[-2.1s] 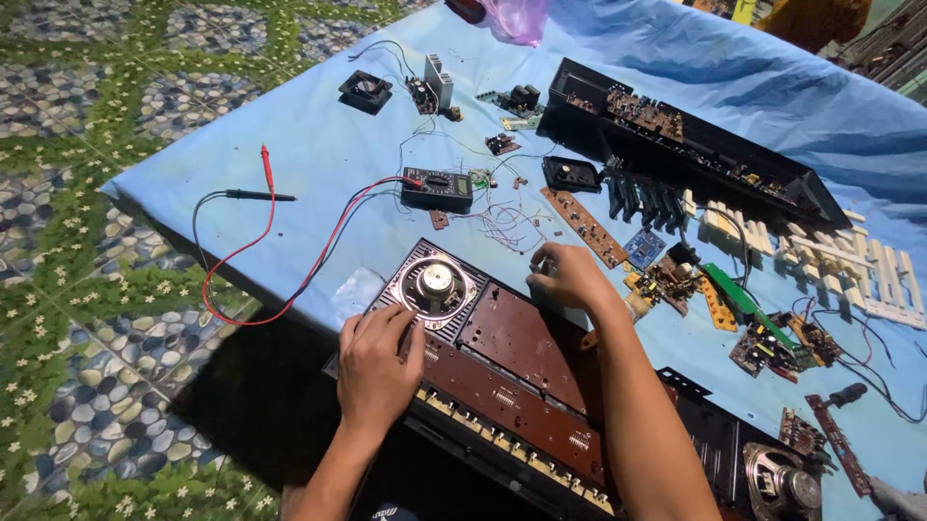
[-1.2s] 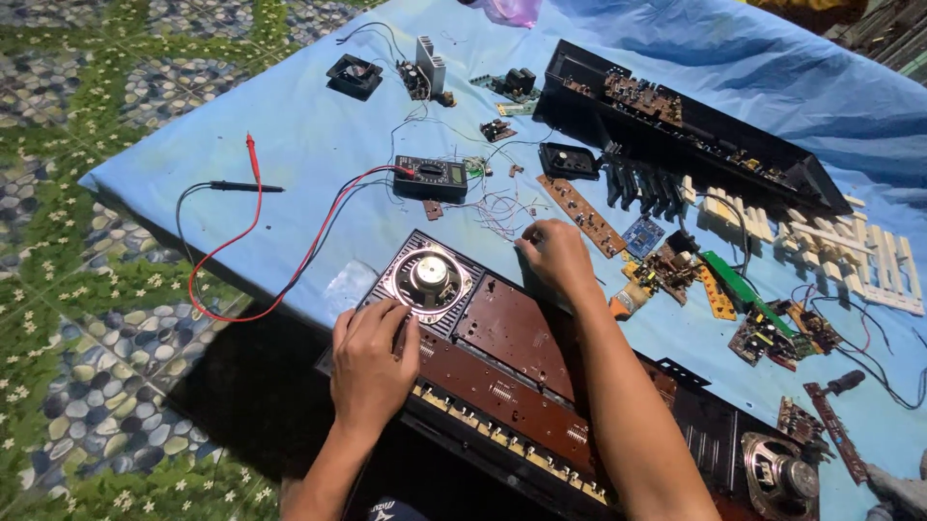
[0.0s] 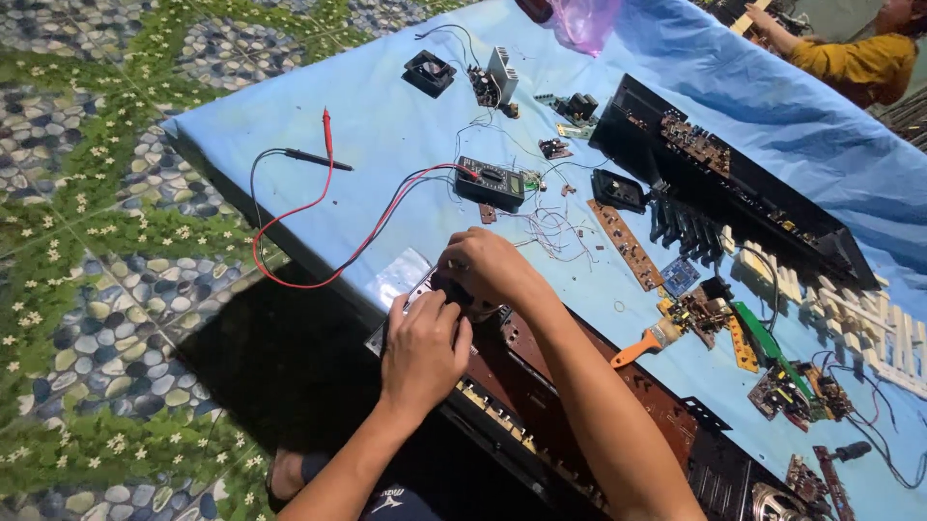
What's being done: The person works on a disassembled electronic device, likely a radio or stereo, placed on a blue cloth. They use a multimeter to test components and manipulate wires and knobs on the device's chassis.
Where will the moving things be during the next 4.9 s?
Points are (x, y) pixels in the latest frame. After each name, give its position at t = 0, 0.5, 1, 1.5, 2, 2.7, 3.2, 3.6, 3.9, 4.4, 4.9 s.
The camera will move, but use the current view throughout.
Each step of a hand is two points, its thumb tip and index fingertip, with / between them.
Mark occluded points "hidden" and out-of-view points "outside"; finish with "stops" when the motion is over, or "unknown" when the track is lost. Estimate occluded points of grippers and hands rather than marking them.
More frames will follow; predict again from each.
small screwdriver: (481, 259) (458, 256) (458, 254) (506, 243) (506, 244) (506, 240) (475, 241) (505, 202) (474, 213) (484, 217) (471, 226)
left hand: (465, 319)/(458, 309) (466, 317)/(459, 308) (467, 316)/(460, 308) (464, 319)/(457, 314) (462, 321)/(455, 317) (463, 319)/(456, 312) (462, 320)/(457, 309) (460, 325)/(454, 310) (460, 332)/(451, 321) (458, 339)/(454, 315) (461, 327)/(453, 320)
right hand: (448, 274)/(448, 272) (445, 271)/(445, 266) (443, 271)/(443, 267) (448, 277)/(445, 270) (445, 266)/(449, 270) (443, 268)/(449, 269) (471, 238)/(465, 224) (493, 196)/(480, 185) (459, 211)/(444, 194) (466, 206)/(459, 186) (455, 216)/(453, 207)

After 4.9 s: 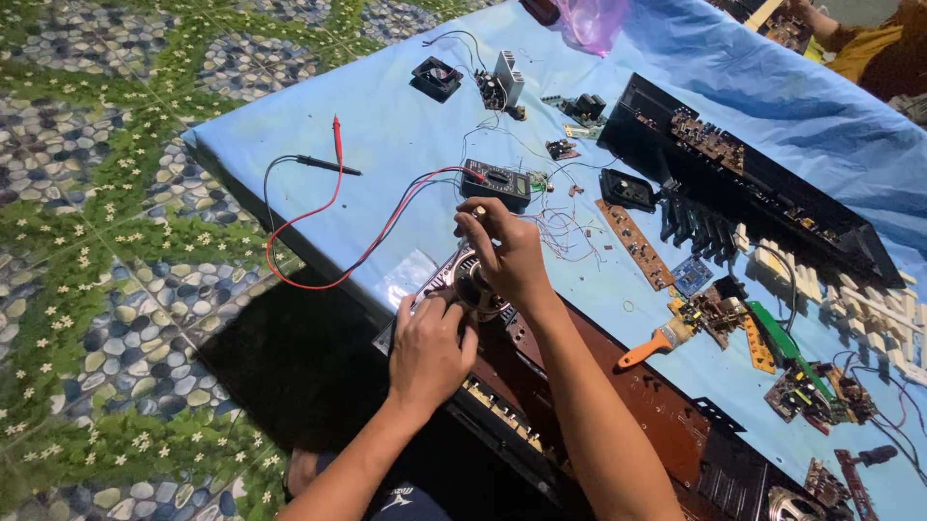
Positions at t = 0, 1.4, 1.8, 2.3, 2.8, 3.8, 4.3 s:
small screwdriver: (475, 226) (473, 228) (475, 228) (475, 228) (475, 228) (474, 233) (478, 250)
right hand: (459, 216)/(457, 207) (457, 221)/(455, 212) (462, 225)/(454, 206) (466, 227)/(457, 201) (467, 222)/(460, 202) (456, 233)/(454, 208) (449, 238)/(442, 197)

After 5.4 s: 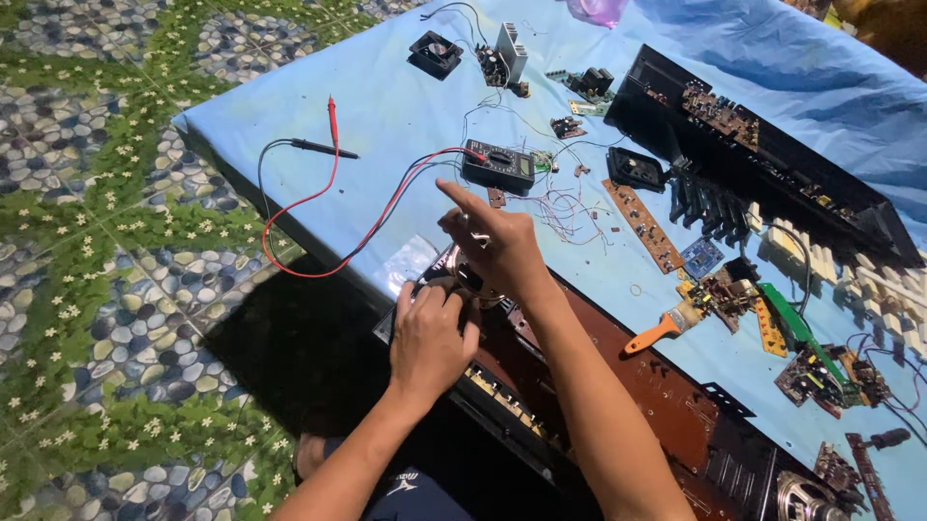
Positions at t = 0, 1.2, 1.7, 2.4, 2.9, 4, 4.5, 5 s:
small screwdriver: (479, 240) (520, 190) (586, 252) (587, 255) (491, 307) (489, 301) (500, 288) (494, 300)
left hand: (466, 322)/(457, 313) (469, 312)/(464, 305) (471, 305)/(465, 299) (472, 304)/(466, 299) (471, 303)/(465, 297) (471, 304)/(465, 298) (472, 304)/(466, 298) (473, 307)/(474, 301)
right hand: (448, 224)/(439, 179) (495, 186)/(507, 147) (579, 268)/(587, 259) (580, 264)/(587, 268) (501, 314)/(492, 300) (489, 311)/(485, 301) (486, 306)/(500, 307) (493, 315)/(487, 297)

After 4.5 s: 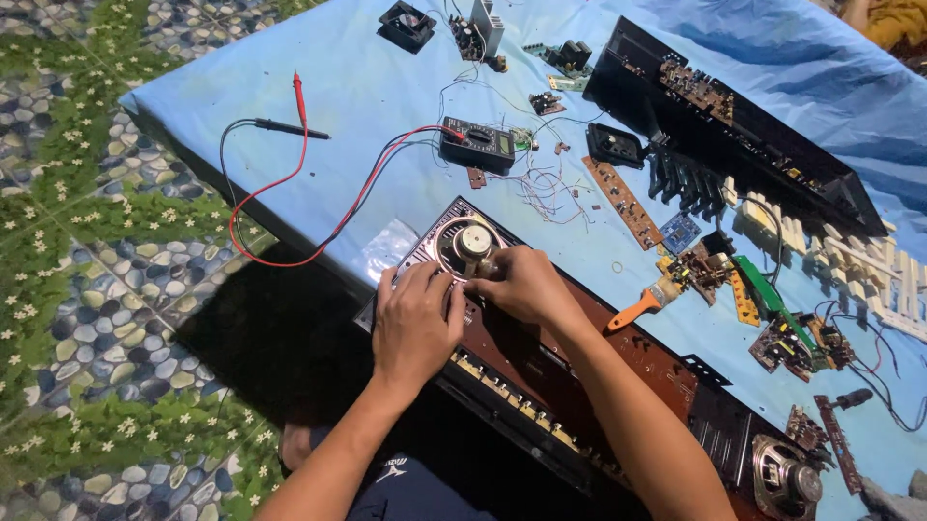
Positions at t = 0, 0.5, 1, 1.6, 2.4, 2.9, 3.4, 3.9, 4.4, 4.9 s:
small screwdriver: (487, 268) (481, 280) (547, 269) (484, 290) hidden hidden hidden hidden (475, 288) (477, 287)
right hand: (473, 286)/(487, 287) (480, 295)/(474, 277) (484, 298)/(481, 291) (478, 293)/(465, 283) (481, 297)/(472, 286) (482, 299)/(475, 288) (480, 298)/(470, 286) (478, 303)/(471, 291) (473, 301)/(482, 295) (475, 296)/(479, 288)

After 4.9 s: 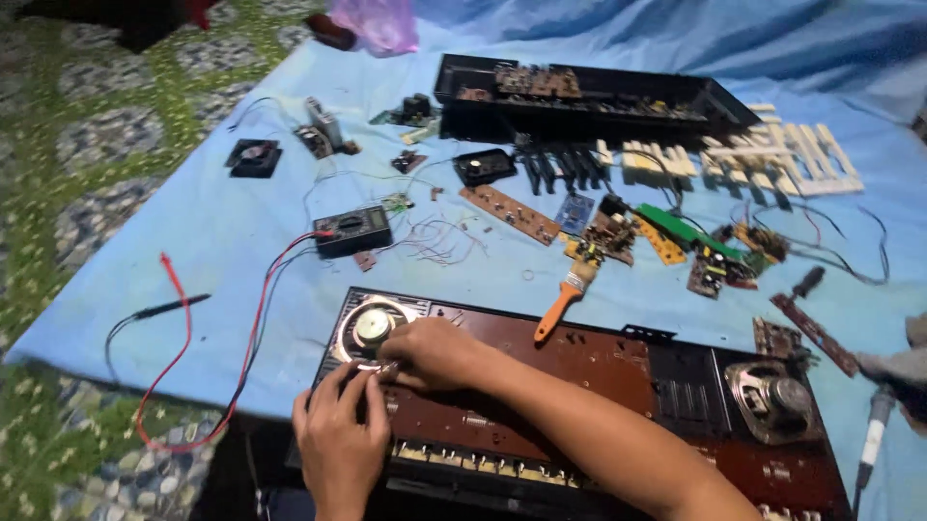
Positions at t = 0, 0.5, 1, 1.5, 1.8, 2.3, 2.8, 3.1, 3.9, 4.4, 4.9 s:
small screwdriver: (389, 368) (391, 366) (393, 363) (381, 319) (383, 320) (386, 323) (385, 320) (384, 326) (381, 326) (366, 349) (361, 352)
right hand: (390, 378)/(392, 368) (391, 368)/(397, 358) (402, 368)/(386, 358) (390, 326)/(376, 311) (375, 331)/(369, 308) (373, 330)/(375, 308) (375, 334)/(376, 313) (374, 335)/(374, 317) (368, 336)/(373, 319) (362, 348)/(337, 316) (359, 352)/(334, 326)

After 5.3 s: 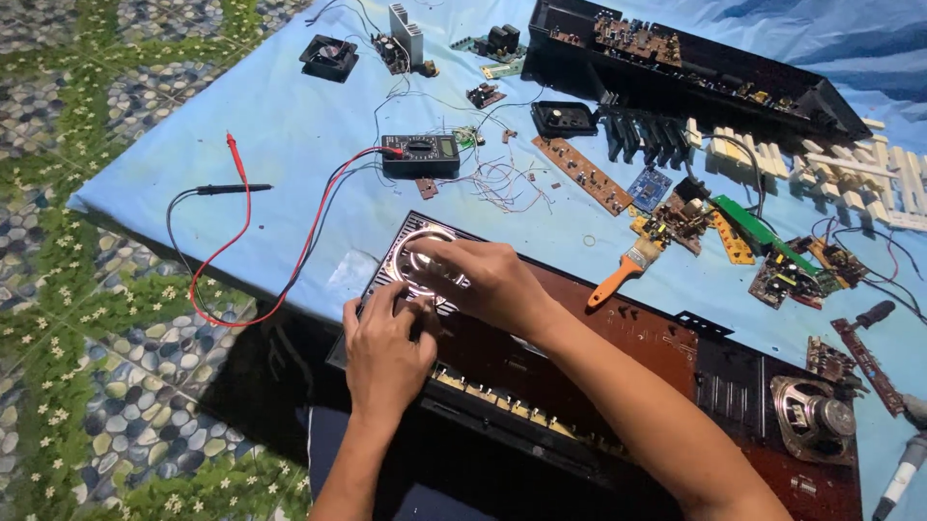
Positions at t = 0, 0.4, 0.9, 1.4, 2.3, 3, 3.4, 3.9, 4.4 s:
small screwdriver: (437, 269) (451, 269) (463, 262) (447, 276) hidden (606, 212) (621, 226) stops
thin wire piece: hidden hidden hidden hidden hidden (522, 193) (506, 196) (527, 168) (566, 168)
left hand: (425, 320)/(427, 308) (425, 323)/(427, 310) (426, 320)/(426, 311) (421, 331)/(424, 313) (423, 313)/(417, 307) (419, 313)/(413, 304) (416, 312)/(411, 303) (416, 310)/(412, 301) (410, 313)/(404, 294)
right hand: (420, 273)/(408, 243) (430, 270)/(418, 234) (434, 271)/(415, 222) (421, 276)/(397, 233) (471, 246)/(483, 193) (579, 213)/(583, 188) (499, 211)/(505, 190) (541, 163)/(536, 157) (583, 161)/(579, 159)

